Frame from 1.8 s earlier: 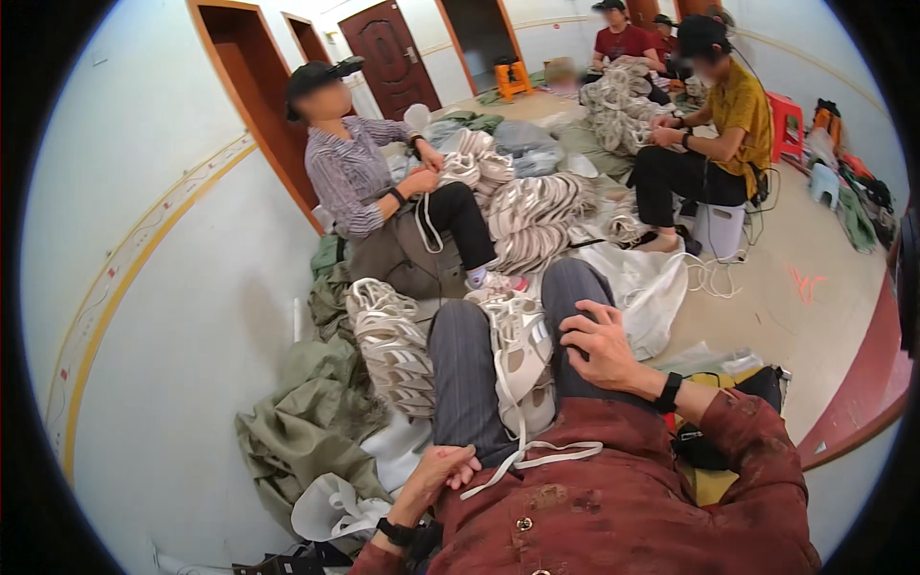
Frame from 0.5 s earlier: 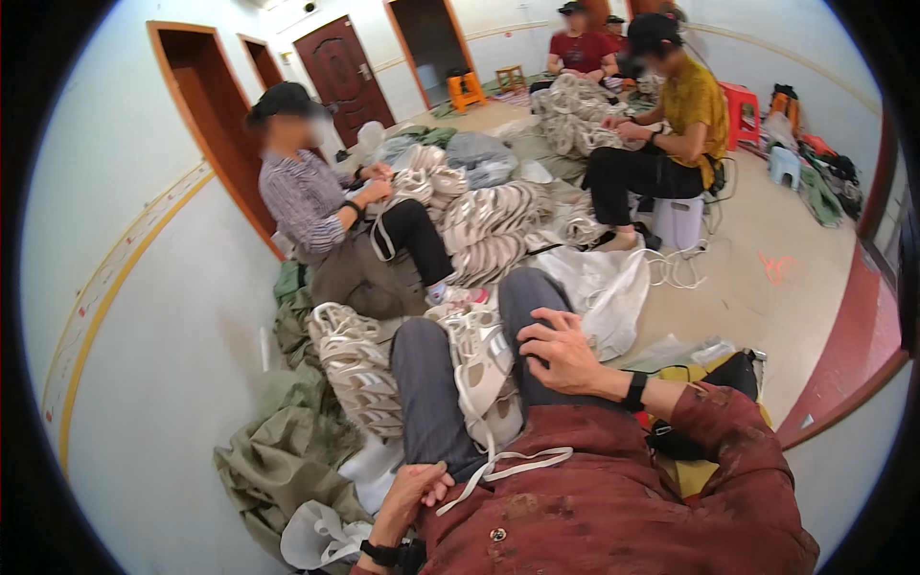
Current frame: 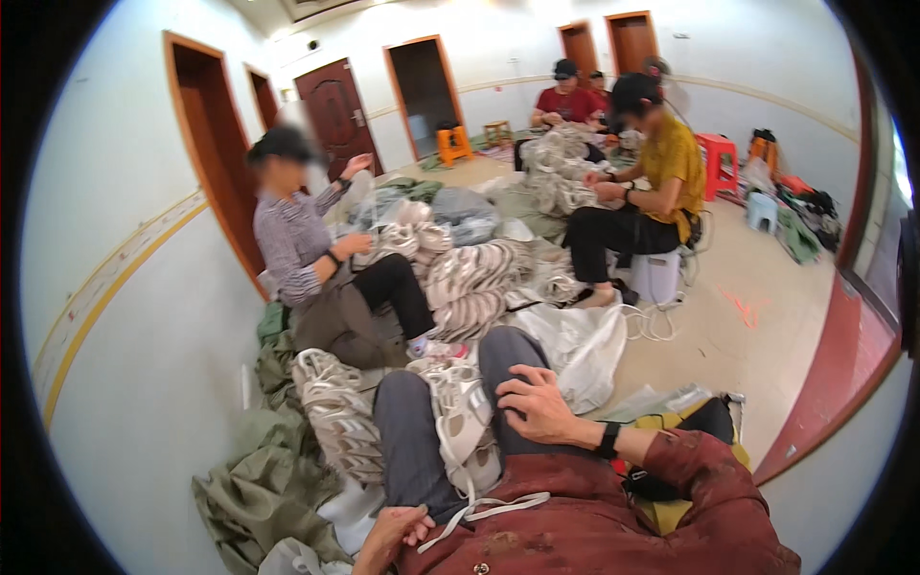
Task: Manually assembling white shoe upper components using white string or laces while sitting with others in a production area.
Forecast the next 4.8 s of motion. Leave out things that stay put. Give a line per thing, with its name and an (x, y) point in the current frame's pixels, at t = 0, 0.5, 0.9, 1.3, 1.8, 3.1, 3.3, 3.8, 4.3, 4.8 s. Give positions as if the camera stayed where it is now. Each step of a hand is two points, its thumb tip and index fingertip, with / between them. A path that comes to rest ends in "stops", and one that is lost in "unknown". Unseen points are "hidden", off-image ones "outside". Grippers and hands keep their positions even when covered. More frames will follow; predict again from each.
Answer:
left hand: (421, 507)/(429, 525) (417, 510)/(425, 527) (408, 512)/(419, 524) (410, 523)/(425, 520) (415, 514)/(425, 524) stops

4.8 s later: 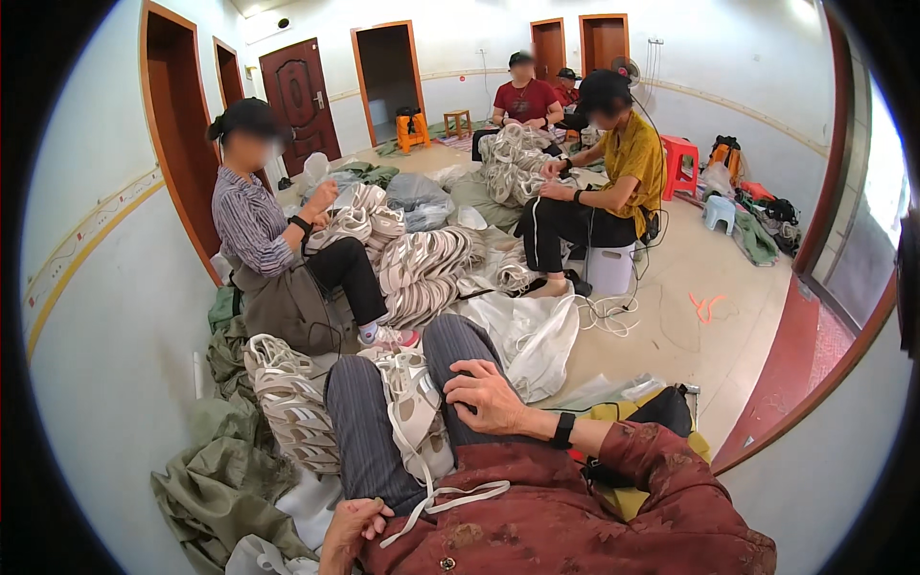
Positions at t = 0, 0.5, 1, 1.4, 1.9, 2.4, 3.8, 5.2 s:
left hand: (378, 501)/(388, 514) (377, 501)/(388, 514) (379, 501)/(389, 513) (375, 499)/(387, 512) (368, 520)/(374, 507) (365, 516)/(376, 509) (372, 499)/(383, 512) (368, 503)/(383, 516)

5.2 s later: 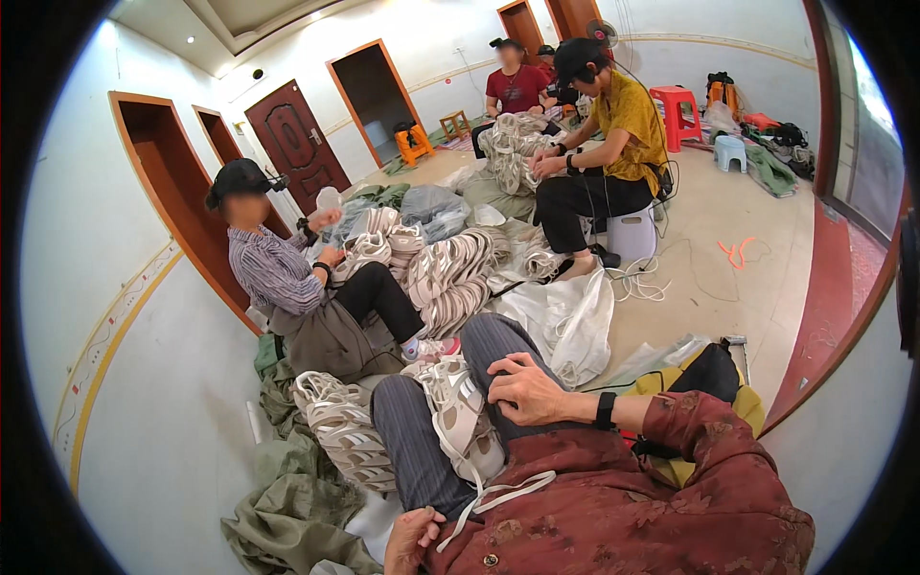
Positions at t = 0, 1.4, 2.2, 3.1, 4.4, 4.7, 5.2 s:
left hand: (426, 512)/(442, 522) (425, 513)/(440, 520) (425, 511)/(435, 519) (430, 509)/(442, 518) (434, 506)/(446, 517) (457, 508)/(465, 516) (456, 505)/(463, 514)

